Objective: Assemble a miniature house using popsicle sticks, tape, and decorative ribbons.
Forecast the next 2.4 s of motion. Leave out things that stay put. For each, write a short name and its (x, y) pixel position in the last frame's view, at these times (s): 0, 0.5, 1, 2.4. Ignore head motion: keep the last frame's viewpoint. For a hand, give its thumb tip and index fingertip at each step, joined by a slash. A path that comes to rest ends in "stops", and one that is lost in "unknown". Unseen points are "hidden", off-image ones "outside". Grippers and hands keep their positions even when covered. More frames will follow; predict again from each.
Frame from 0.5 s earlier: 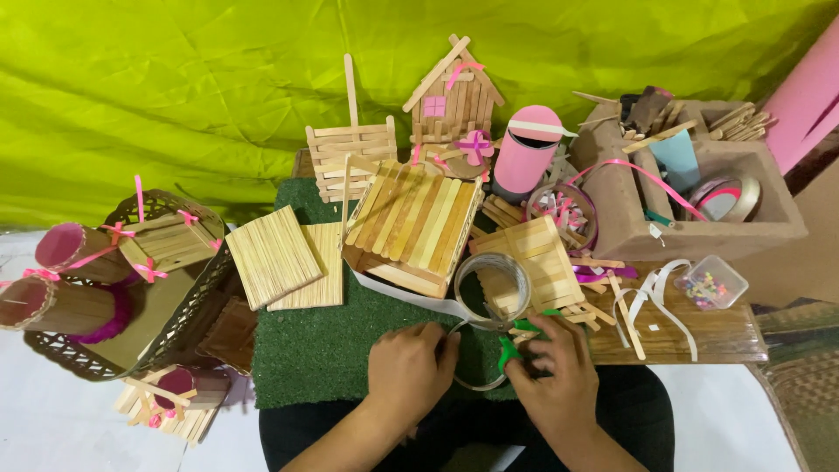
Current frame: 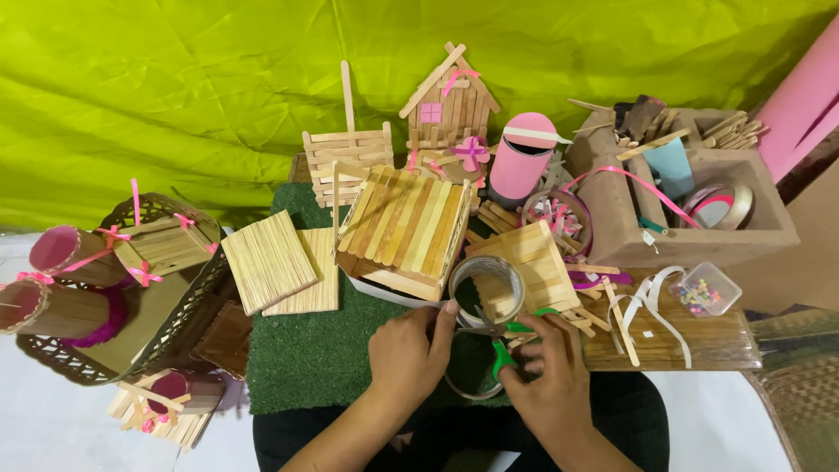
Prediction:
green-handled scissors: (506, 341) (579, 302) (583, 234) (569, 245)
thin roll of tape: (473, 367) (552, 340) (558, 267) (561, 278)
left hand: (451, 308)/(443, 326) (455, 312)/(443, 325) (477, 348)/(460, 349) (474, 362)/(463, 353)
right hand: (509, 368)/(519, 319) (587, 330)/(596, 284) (603, 253)/(614, 220) (638, 94)/(631, 121)

